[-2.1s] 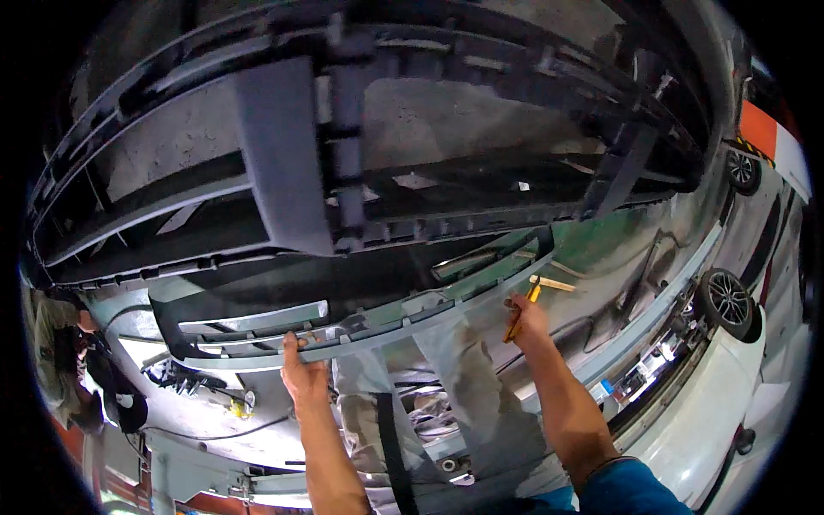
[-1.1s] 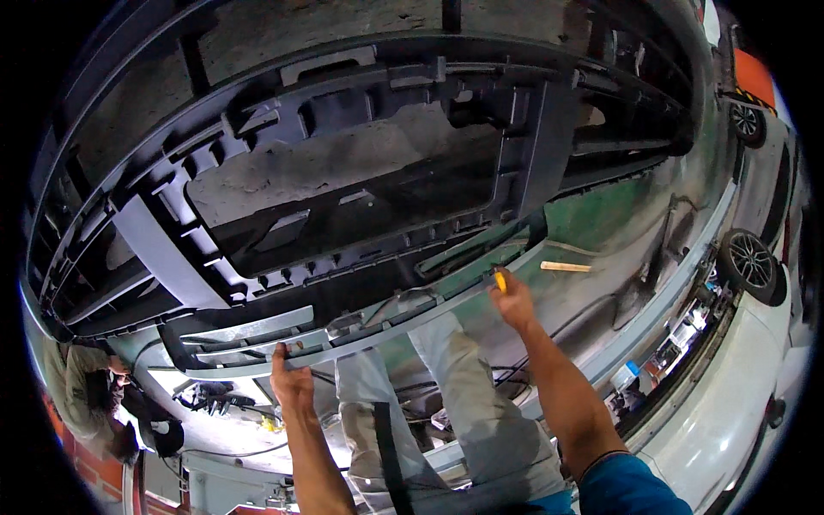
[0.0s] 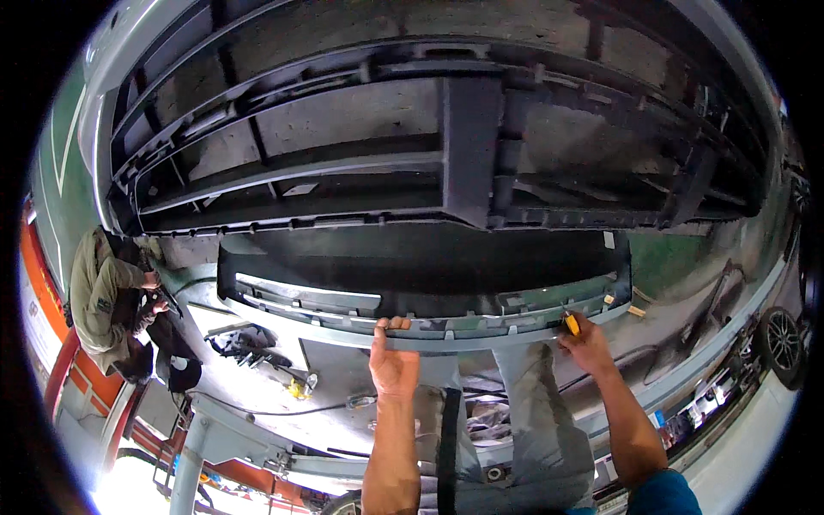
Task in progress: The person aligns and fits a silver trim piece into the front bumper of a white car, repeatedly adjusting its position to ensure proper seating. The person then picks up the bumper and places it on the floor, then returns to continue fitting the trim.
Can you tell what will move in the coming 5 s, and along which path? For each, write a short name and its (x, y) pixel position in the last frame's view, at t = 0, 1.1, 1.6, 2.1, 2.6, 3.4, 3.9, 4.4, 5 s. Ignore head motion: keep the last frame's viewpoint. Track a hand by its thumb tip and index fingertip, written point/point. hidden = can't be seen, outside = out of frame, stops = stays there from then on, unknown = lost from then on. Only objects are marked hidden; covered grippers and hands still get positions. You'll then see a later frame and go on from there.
silver bumper trim piece with black panel: (431, 344) (377, 367) (366, 371) (366, 369) (378, 373) (387, 353) (388, 355) (420, 310) (388, 234)
yellow utility knife: (572, 323) (439, 241) (409, 223) (373, 247) stops
left hand: (375, 331)/(383, 323) (386, 356)/(391, 345) (392, 360)/(393, 355) (406, 361)/(400, 349) (406, 366)/(398, 354) (356, 357)/(352, 333) (335, 345)/(340, 321) (378, 300)/(377, 287) (363, 221)/(376, 213)
right hand: (560, 336)/(562, 317) (463, 248)/(463, 231) (440, 239)/(439, 215) (471, 365)/(478, 344) (473, 391)/(481, 363) (498, 392)/(510, 363) (507, 395)/(519, 368) (528, 317)/(534, 287) (445, 263)/(454, 239)

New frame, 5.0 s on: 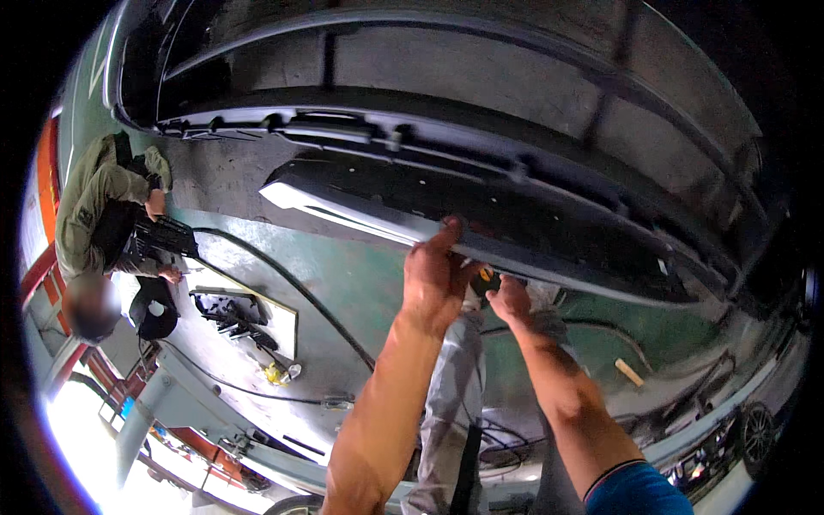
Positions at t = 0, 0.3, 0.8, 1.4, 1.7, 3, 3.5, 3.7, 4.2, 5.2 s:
silver bumper trim piece with black panel: (474, 250) (454, 271) (449, 308) (463, 384) (457, 405) (458, 415) stops
yellow utility knife: (485, 274) (486, 302) (486, 347) (647, 499) outside (590, 513) outside outside (559, 505) (562, 486)
left hand: (449, 224)/(465, 220) (428, 248)/(452, 246) (368, 251)/(378, 256) (378, 341)/(393, 346) (383, 373)/(399, 378) (394, 397)/(405, 397) (393, 399)/(407, 400) (391, 398)/(405, 399) (389, 397)/(405, 375) (394, 397)/(406, 380)
right hand: (487, 292)/(502, 269) (471, 268)/(484, 242) (499, 347)/(507, 330) (543, 421)/(540, 401) (529, 423)/(521, 401) (509, 432)/(506, 409) (514, 431)/(507, 410) (518, 431)/(510, 409) (506, 428)/(502, 410) (504, 447)/(504, 407)

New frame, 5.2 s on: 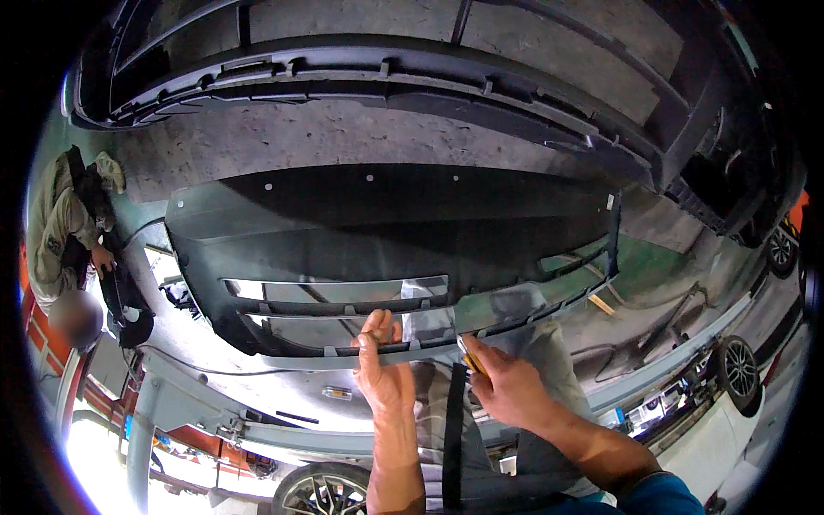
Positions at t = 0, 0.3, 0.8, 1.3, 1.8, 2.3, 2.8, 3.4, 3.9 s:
silver bumper trim piece with black panel: (422, 353) (423, 353) (423, 356) (423, 357) (422, 357) (423, 355) (423, 354) (423, 350) (403, 341)
yellow utility knife: (472, 362) (493, 338) hidden hidden hidden hidden hidden (544, 313) (517, 370)
left hand: (360, 338)/(370, 321) (356, 339)/(371, 318) (363, 343)/(370, 330) (364, 342)/(377, 337) (367, 346)/(379, 343) (365, 345)/(376, 342) (363, 343)/(379, 334) (354, 335)/(366, 332) (368, 322)/(368, 324)
right hand: (476, 377)/(469, 336) (497, 366)/(491, 323) (468, 391)/(452, 354) (467, 387)/(450, 352) (463, 393)/(445, 355) (468, 384)/(452, 350) (469, 387)/(454, 348) (538, 331)/(541, 301) (524, 387)/(510, 359)

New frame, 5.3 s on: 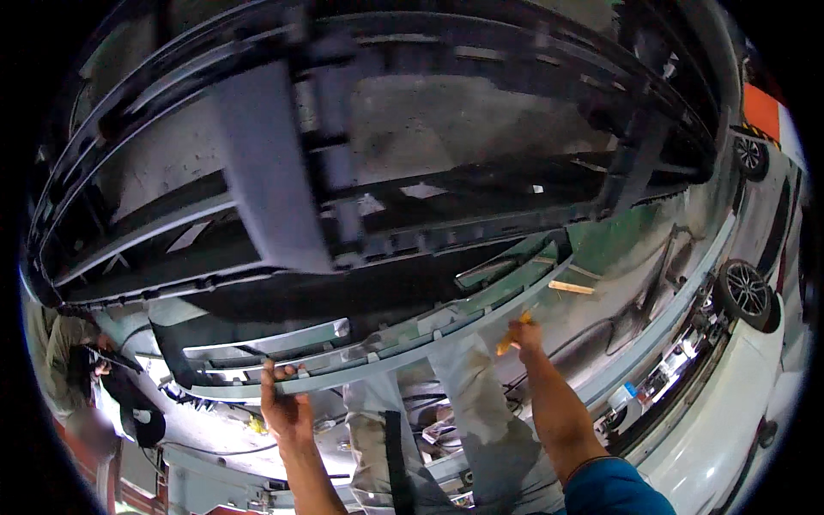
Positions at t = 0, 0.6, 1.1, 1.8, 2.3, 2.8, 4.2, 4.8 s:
silver bumper trim piece with black panel: (393, 362) (401, 350) (410, 413) (471, 423) (558, 318) (514, 215) (543, 185) (412, 193)
yellow utility knife: (512, 335) (486, 324) hidden hidden hidden hidden hidden hidden
left hand: (261, 371)/(270, 361) (250, 362)/(258, 356) (223, 423)/(227, 390) (110, 401)/(116, 365) (78, 319)/(92, 306) (79, 256)/(107, 249) (90, 303)/(98, 287) (202, 305)/(104, 191)
right hand: (512, 322)/(513, 320) (514, 296)/(506, 287) (570, 334)/(562, 308) (699, 301)/(672, 255) (725, 240)/(686, 206) (699, 191)/(669, 172) (705, 181)/(673, 158) (693, 181)/(660, 158)

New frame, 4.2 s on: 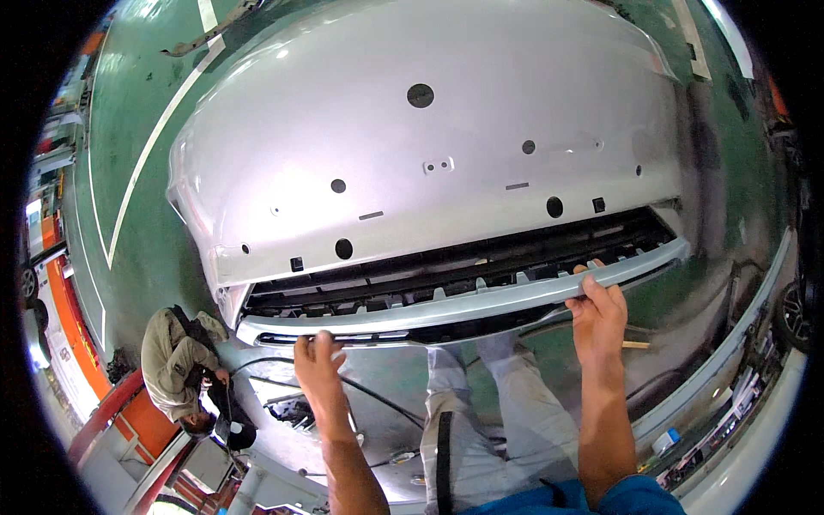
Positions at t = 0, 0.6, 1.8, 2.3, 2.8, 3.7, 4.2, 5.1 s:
silver bumper trim piece with black panel: (463, 308) (432, 310) (435, 319) (426, 306) (433, 311) (452, 345) (436, 325) (440, 313)
left hand: (323, 334)/(315, 329) (369, 337)/(347, 308) (365, 331)/(367, 311) (361, 323)/(362, 300) (362, 328)/(362, 303) (374, 351)/(371, 332) (361, 331)/(358, 310) (343, 316)/(351, 293)
right hand: (592, 277)/(592, 259) (603, 272)/(598, 254) (610, 281)/(607, 263) (606, 276)/(602, 260) (606, 278)/(603, 260) (611, 308)/(613, 277) (609, 289)/(608, 264) (598, 284)/(594, 265)

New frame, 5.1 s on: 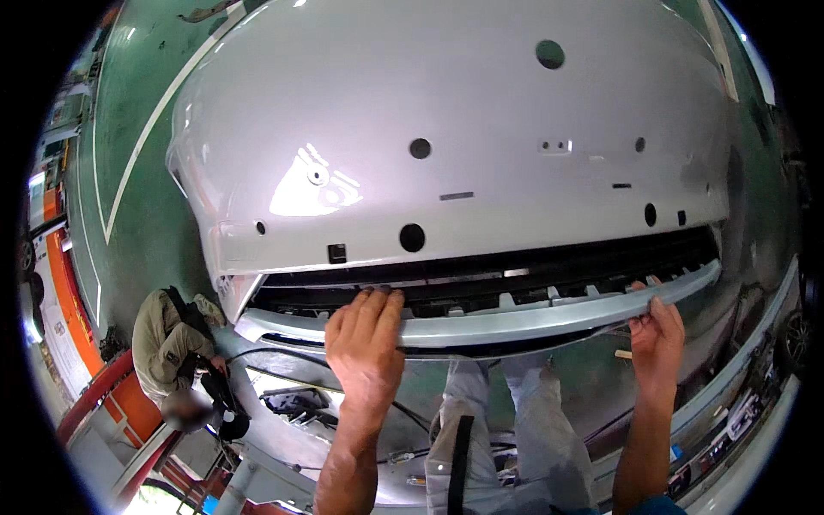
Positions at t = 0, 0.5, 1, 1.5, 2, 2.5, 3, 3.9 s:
silver bumper trim piece with black panel: (502, 324) (516, 324) (516, 328) (518, 332) (509, 321) (515, 324) (513, 321) (531, 321)
left hand: (382, 322)/(395, 296) (373, 330)/(396, 295) (366, 333)/(393, 292) (364, 339)/(398, 286) (367, 333)/(391, 282) (371, 330)/(391, 285) (379, 326)/(396, 285) (371, 332)/(393, 287)

